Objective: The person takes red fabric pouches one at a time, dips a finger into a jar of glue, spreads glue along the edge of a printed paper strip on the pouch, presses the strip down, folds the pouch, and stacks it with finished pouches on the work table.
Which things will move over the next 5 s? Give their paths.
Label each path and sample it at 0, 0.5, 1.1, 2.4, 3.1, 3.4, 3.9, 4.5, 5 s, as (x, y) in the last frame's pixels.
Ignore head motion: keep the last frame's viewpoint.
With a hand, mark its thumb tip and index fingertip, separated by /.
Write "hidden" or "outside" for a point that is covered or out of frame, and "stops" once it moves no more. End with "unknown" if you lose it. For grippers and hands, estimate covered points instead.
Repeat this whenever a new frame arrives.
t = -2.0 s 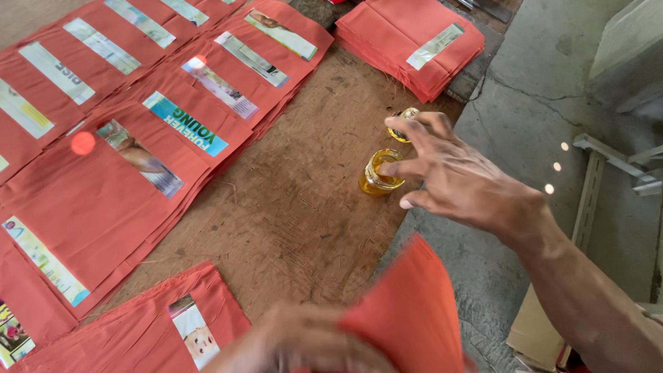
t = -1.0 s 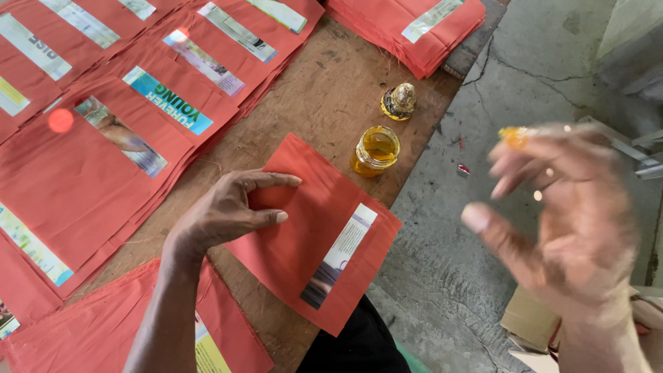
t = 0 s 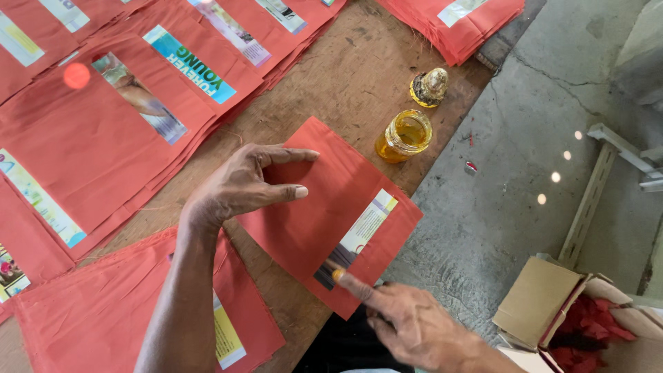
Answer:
red fabric pouch with white and dark purple text strip: (329, 216) (327, 216) (329, 215) (327, 217) (327, 217) (326, 218) (327, 216) (329, 219) (386, 259)
left hand: (302, 194)/(313, 158) (304, 193)/(312, 155) (303, 190)/(312, 156) (296, 190)/(308, 155) (295, 192)/(309, 157) (292, 192)/(306, 159) (294, 191)/(311, 158) (301, 199)/(325, 163) (347, 320)/(364, 287)
right hand: (377, 319)/(343, 268) (401, 273)/(399, 201) (397, 274)/(361, 225) (408, 274)/(374, 235) (394, 287)/(344, 244) (382, 303)/(337, 258) (416, 248)/(377, 207) (412, 251)/(402, 185) (425, 289)/(472, 192)

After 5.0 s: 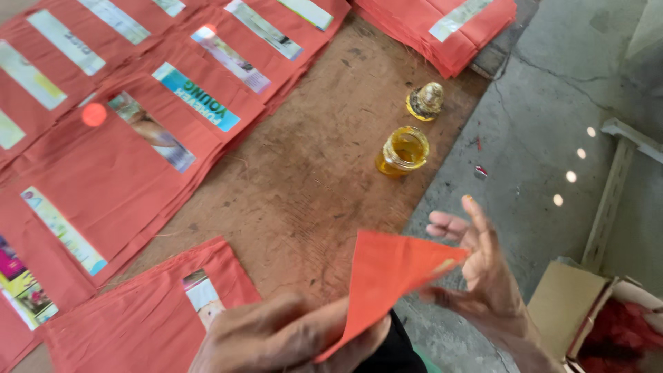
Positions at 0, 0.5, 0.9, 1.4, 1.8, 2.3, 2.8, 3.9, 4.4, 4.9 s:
red fabric pouch with white and dark purple text strip: (385, 278) (221, 265) (25, 206) (73, 203) (79, 202) (72, 205) stops
red fabric pouch with yellow baby-face strip: (150, 321) (150, 321) (150, 321) (150, 321) (150, 321) (150, 321) (220, 324) outside (261, 329) (345, 212)
left hand: (346, 341)/(359, 310) (134, 343)/(69, 287) outside outside outside (44, 297)/(43, 279) (158, 310)/(153, 302) outside (186, 363)/(190, 299) (291, 199)/(256, 153)
right hand: (428, 305)/(470, 205) (289, 237)/(296, 147) (54, 131)/outside (76, 147)/(28, 74) (73, 143)/(10, 80) (149, 211)/(111, 151) (229, 281)/(206, 226) (215, 276)/(183, 240) (272, 305)/(282, 213) (428, 222)/(437, 160)

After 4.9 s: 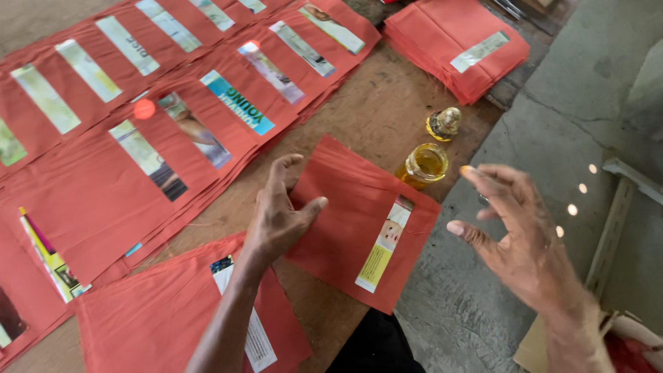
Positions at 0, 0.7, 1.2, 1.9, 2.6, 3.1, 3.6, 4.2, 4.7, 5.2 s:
red fabric pouch with yellow baby-face strip: (357, 223) (355, 235) (376, 239) (360, 242) stops
left hand: (323, 200)/(296, 155) (311, 212)/(323, 202) (360, 250)/(373, 206) (327, 226)/(336, 191) (322, 225)/(330, 193) stops
right hand: (451, 226)/(464, 172) (442, 198)/(425, 174) (458, 203)/(446, 164) (459, 283)/(462, 212) (419, 310)/(400, 246) (389, 353)/(358, 304) (457, 228)/(449, 179) (451, 205)/(437, 168) (435, 286)/(431, 216) (424, 287)/(403, 226)

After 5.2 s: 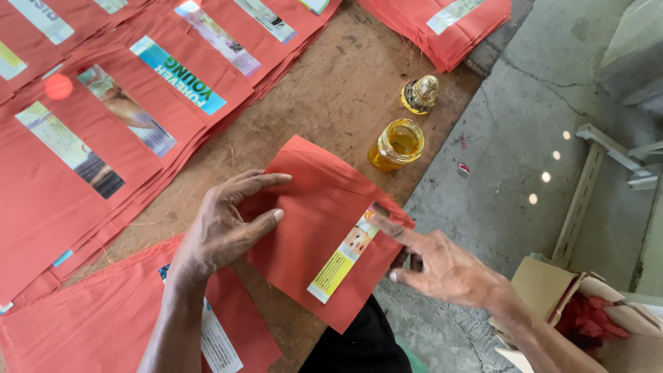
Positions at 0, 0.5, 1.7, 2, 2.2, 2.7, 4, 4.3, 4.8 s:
red fabric pouch with yellow baby-face strip: (325, 230) (327, 230) (326, 230) (325, 231) (326, 231) (324, 234) (126, 284) outside outside
left hand: (277, 218)/(287, 181) (271, 221)/(282, 183) (272, 219)/(284, 183) (274, 219)/(286, 184) (275, 219)/(287, 183) (283, 211)/(290, 184) outside outside outside
right hand: (399, 277)/(376, 213) (376, 316)/(331, 278) (409, 267)/(372, 220) (422, 271)/(371, 243) (410, 284)/(362, 243) (407, 267)/(361, 233) (134, 161)/(99, 49) outside outside

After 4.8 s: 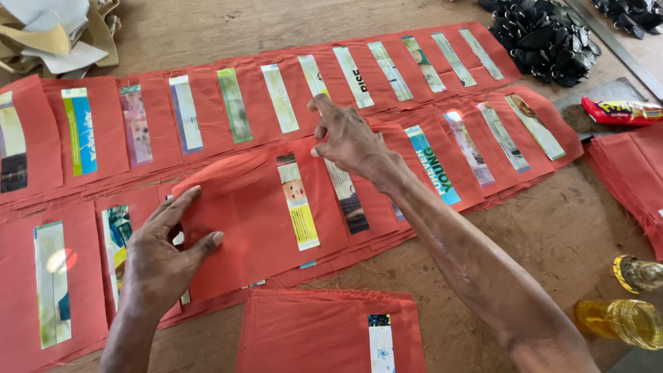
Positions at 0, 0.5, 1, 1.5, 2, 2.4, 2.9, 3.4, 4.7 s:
red fabric pouch with white blue-flower strip: (326, 340) (326, 340) (326, 340) (325, 363) outside (407, 355) (452, 367) outside (477, 339)
left hand: (220, 238)/(195, 187) (218, 245)/(196, 194) (266, 291)/(261, 256) (364, 349)/(371, 347) outside/(399, 328) outside/(418, 314) outside outside (536, 337)/(548, 308)
right hand: (314, 152)/(314, 111) (320, 140)/(319, 117) (348, 189)/(348, 164) (448, 318)/(434, 280) outside/(440, 317) outside/(577, 306) outside outside/(649, 341) outside

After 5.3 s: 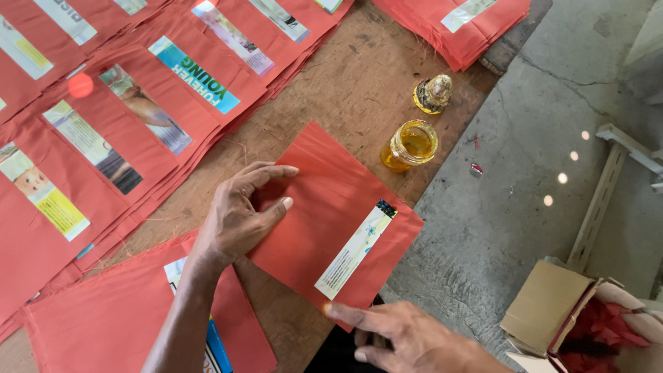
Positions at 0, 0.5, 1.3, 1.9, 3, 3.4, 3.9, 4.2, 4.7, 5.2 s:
red fabric pouch with white blue-flower strip: (335, 223) (334, 222) (330, 224) (329, 225) (333, 227) (333, 226) (333, 231) (346, 248) (329, 287) outside
left hand: (288, 202)/(294, 174) (292, 201)/(297, 172) (283, 205)/(292, 176) (284, 206)/(291, 175) (285, 206)/(294, 175) (285, 204)/(292, 174) (289, 222)/(305, 189) (302, 263)/(341, 227) outside/(221, 331) outside
right hand: (361, 352)/(327, 305) (399, 267)/(391, 196) (382, 314)/(332, 272) (399, 290)/(360, 246) (403, 299)/(348, 258) (425, 260)/(382, 220) (420, 276)/(385, 226) (411, 283)/(415, 229) (399, 284)/(385, 195) (43, 214)/outside

